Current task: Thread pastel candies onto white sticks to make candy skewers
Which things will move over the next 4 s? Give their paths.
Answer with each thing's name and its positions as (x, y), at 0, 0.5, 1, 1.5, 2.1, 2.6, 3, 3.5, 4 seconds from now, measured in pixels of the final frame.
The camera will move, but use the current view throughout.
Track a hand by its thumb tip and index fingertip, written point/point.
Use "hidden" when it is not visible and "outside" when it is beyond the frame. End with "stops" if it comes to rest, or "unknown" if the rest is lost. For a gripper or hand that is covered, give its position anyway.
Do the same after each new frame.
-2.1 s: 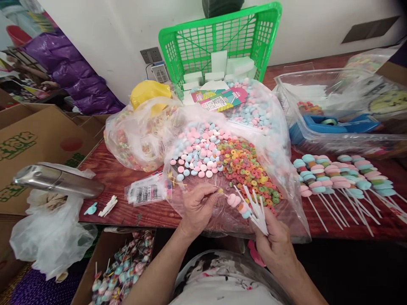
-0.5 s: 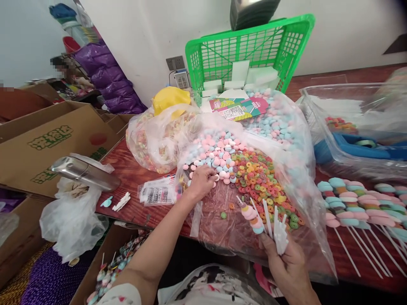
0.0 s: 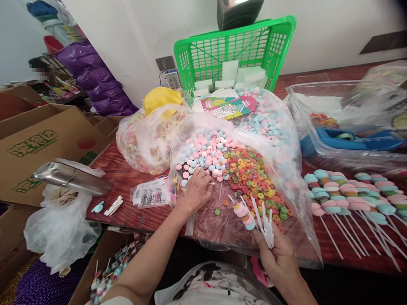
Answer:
bundle of white sticks: (266, 228) (266, 229) (263, 230) (257, 229) (261, 230) (265, 236) (254, 244) (257, 251) (264, 253)
candy skewer with yellow ring: (245, 215) (245, 216) (244, 218) (243, 217) (244, 219) (239, 224) (233, 231) (235, 238) (240, 235)
yellow candy ring: (237, 205) (236, 206) (236, 208) (235, 207) (235, 209) (230, 214) (225, 221) (229, 224) (234, 220)
white and pink candy: hidden (212, 189) (223, 197) (224, 196) (226, 201) (216, 206) (209, 214) (217, 221) (224, 214)
left hand: (209, 185)/(214, 185) (215, 187)/(216, 191) (227, 199)/(223, 189) (226, 200)/(225, 191) (226, 203)/(231, 200) (212, 206)/(212, 197) (206, 213)/(206, 205) (220, 227)/(220, 218) (222, 221)/(223, 206)
right hand: (258, 232)/(252, 228) (257, 234)/(252, 228) (259, 238)/(252, 224) (261, 240)/(252, 230) (260, 240)/(251, 231) (255, 244)/(251, 246) (248, 252)/(241, 242) (256, 260)/(247, 248) (256, 257)/(249, 246)

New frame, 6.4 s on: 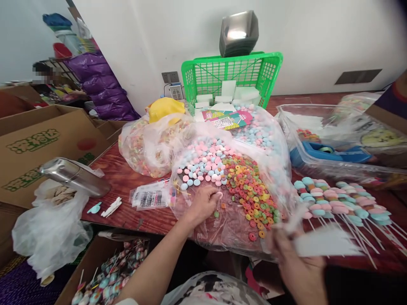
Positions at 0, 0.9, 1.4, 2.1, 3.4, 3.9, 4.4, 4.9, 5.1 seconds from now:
bundle of white sticks: (318, 242) (250, 217) (248, 220) (248, 220) (256, 223) (259, 222) (321, 231) (320, 237) (319, 238)
candy skewer with red and green rings: hidden (231, 204) (232, 211) (234, 212) (234, 217) (238, 208) (285, 212) (284, 218) (283, 221)
pink candy: (219, 195) (211, 177) (220, 192) (226, 195) (227, 199) (256, 207) (286, 216) (286, 222) (285, 224)
left hand: (219, 193)/(220, 200) (213, 178)/(214, 174) (223, 195)/(222, 185) (228, 198)/(228, 191) (228, 200)/(227, 195) (239, 218)/(251, 214) (257, 234)/(260, 236) (256, 224)/(261, 231) (261, 224)/(262, 227)
right hand: (267, 228)/(263, 233) (238, 221)/(239, 234) (245, 232)/(243, 240) (243, 228)/(240, 236) (238, 228)/(235, 235) (241, 223)/(240, 231) (290, 229)/(291, 243) (289, 233)/(284, 236) (288, 238)/(286, 247)

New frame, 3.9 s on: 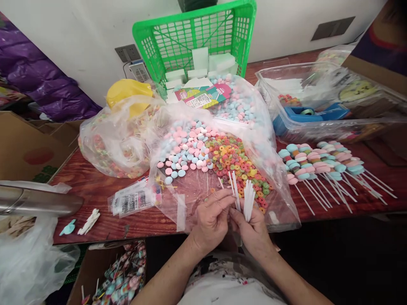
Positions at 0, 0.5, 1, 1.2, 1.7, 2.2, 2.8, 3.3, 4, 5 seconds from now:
bundle of white sticks: (248, 202) (307, 197) (307, 202) (306, 204) (262, 214) (261, 213) (261, 211) (263, 212) (245, 213) (245, 214)
candy skewer with red and green rings: (226, 193) (272, 186) (272, 192) (271, 195) (244, 210) (240, 205) (238, 202) (238, 202) (227, 204) (231, 203)
pink candy: (243, 188) (274, 189) (273, 195) (273, 198) (246, 211) (244, 207) (240, 204) (239, 205) (230, 207) (232, 207)
red candy ring: hidden hidden hidden (248, 203) (230, 199) (233, 200) (236, 201) (236, 201) (226, 204) (229, 201)
blue and pink candy: hidden hidden hidden hidden hidden hidden hidden hidden (203, 184) (224, 188)
left hand: (228, 203)/(238, 198) (248, 213)/(251, 214) (246, 203)/(252, 208) (250, 204)/(251, 206) (233, 200)/(230, 197) (240, 205)/(240, 202) (189, 167)/(188, 171) (181, 172)/(186, 172) (205, 186)/(202, 176) (224, 195)/(227, 192)
right hand: (230, 207)/(231, 215) (278, 202)/(280, 214) (278, 206)/(273, 209) (277, 211)/(276, 219) (253, 224)/(249, 227) (244, 220)/(252, 234) (242, 216)/(249, 230) (243, 219)/(247, 229) (239, 221)/(234, 222) (239, 222)/(229, 214)

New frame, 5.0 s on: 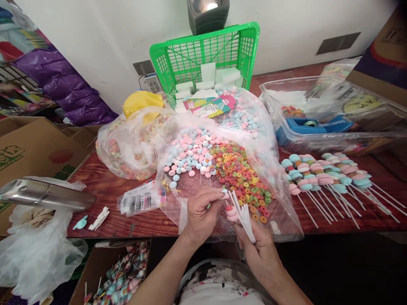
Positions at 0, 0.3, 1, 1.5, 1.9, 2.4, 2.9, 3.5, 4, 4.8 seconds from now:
bundle of white sticks: (245, 221) (246, 214) (252, 219) (266, 220) (294, 221) (290, 217) (275, 220) (265, 223) (260, 233) (257, 231)
candy skewer with red and green rings: (231, 209) (231, 206) (236, 210) (239, 211) (262, 206) (260, 205) (249, 209) (244, 211) (240, 218) (236, 219)
pink candy: (232, 213) (233, 208) (238, 213) (242, 215) (266, 212) (263, 210) (254, 213) (249, 216) (245, 223) (242, 222)
red candy ring: (230, 208) (229, 204) (235, 209) (250, 209) (263, 208) (261, 206) (251, 210) (246, 212) (242, 220) hidden
blue and pink candy: (225, 194) (221, 192) (231, 203) (236, 209) (259, 202) (256, 200) (246, 205) (240, 207) (236, 215) (235, 216)
green candy ring: hidden hidden hidden hidden hidden hidden hidden (221, 191) (221, 200) (235, 199)
left hand: (225, 200)/(228, 197) (219, 192)/(216, 181) (230, 207)/(237, 202) (241, 214)/(243, 203) (234, 201)/(236, 189) (222, 189)/(224, 193) (219, 199)/(227, 197) (225, 196)/(227, 188) (225, 205)/(221, 196) (233, 211)/(233, 209)
right hand: (238, 228)/(229, 220) (238, 220)/(231, 215) (243, 224)/(238, 225) (247, 227)/(247, 238) (269, 221)/(265, 226) (265, 221)/(261, 224) (256, 225)/(266, 242) (255, 228)/(260, 240) (256, 239)/(247, 235) (246, 237)/(243, 237)

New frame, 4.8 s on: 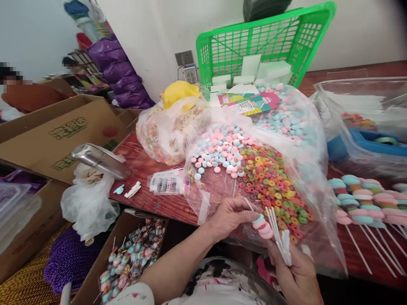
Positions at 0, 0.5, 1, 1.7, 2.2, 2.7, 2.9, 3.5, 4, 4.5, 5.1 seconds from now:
bundle of white sticks: (283, 246) (307, 241) (299, 240) (289, 241) (287, 240) (281, 240) (281, 237) (284, 241) (275, 238) (280, 247) (282, 248)
candy skewer with red and green rings: (262, 226) (274, 216) (271, 218) (267, 219) (266, 218) (256, 218) (257, 215) (260, 220) (259, 218) (257, 221) (255, 219)
pink candy: (266, 231) (279, 224) (276, 225) (273, 226) (272, 226) (263, 226) (263, 223) (266, 229) (265, 230) (263, 232) (262, 233)
blue and pink candy: (259, 222) (271, 212) (267, 213) (263, 215) (262, 215) (252, 214) (253, 211) (257, 216) (257, 215) (255, 219) (254, 220)
green candy ring: (262, 205) (268, 206) (264, 207) (260, 210) (259, 209) (249, 208) (249, 206) (253, 210) (254, 210) (251, 212) (251, 214)
blue and pink candy: hidden hidden hidden hidden (203, 173) (224, 178) (241, 186) (245, 193) (248, 197) (247, 200) (247, 204)
left hand: (263, 218)/(261, 215) (201, 171)/(202, 173) (198, 164)/(199, 166) (203, 174)/(205, 177) (203, 174)/(208, 176) (222, 179)/(219, 171) (239, 189)/(235, 180) (245, 197)/(240, 186) (252, 206)/(250, 192) (247, 206)/(246, 196) (247, 203)/(245, 186)
right hand: (269, 247)/(264, 246) (279, 238)/(276, 233) (278, 242)/(279, 250) (278, 243)/(272, 235) (279, 242)/(272, 231) (271, 242)/(268, 250) (272, 240)/(262, 234) (275, 245)/(264, 235) (278, 245)/(264, 232) (270, 249)/(260, 234) (267, 248)/(261, 252)

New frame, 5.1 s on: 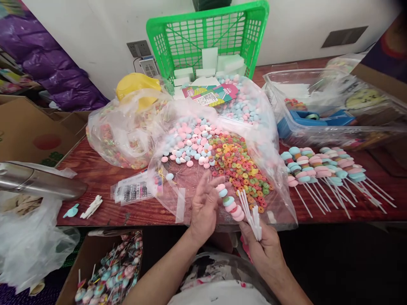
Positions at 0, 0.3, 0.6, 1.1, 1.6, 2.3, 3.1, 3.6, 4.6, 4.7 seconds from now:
bundle of white sticks: (254, 222) (250, 226) (255, 213) (257, 209) (259, 205) (260, 196) (229, 198) (229, 206) (238, 212) (236, 212)
single white stick: hidden hidden hidden hidden hidden hidden (215, 190) (215, 194) (216, 204) (216, 204)
pale white candy: hidden hidden hidden hidden hidden hidden (200, 180) (198, 183) (197, 188) (195, 187)
left hand: (218, 190)/(216, 174) (227, 184)/(231, 191) (226, 180)/(233, 189) (238, 209)/(248, 208) (183, 158)/(180, 161) (185, 166)/(189, 167) (200, 178)/(203, 174) (203, 186)/(201, 179) (201, 192)/(198, 184) (200, 192)/(197, 183)
right hand: (243, 226)/(238, 231) (242, 227)/(235, 230) (246, 218)/(238, 218) unknown

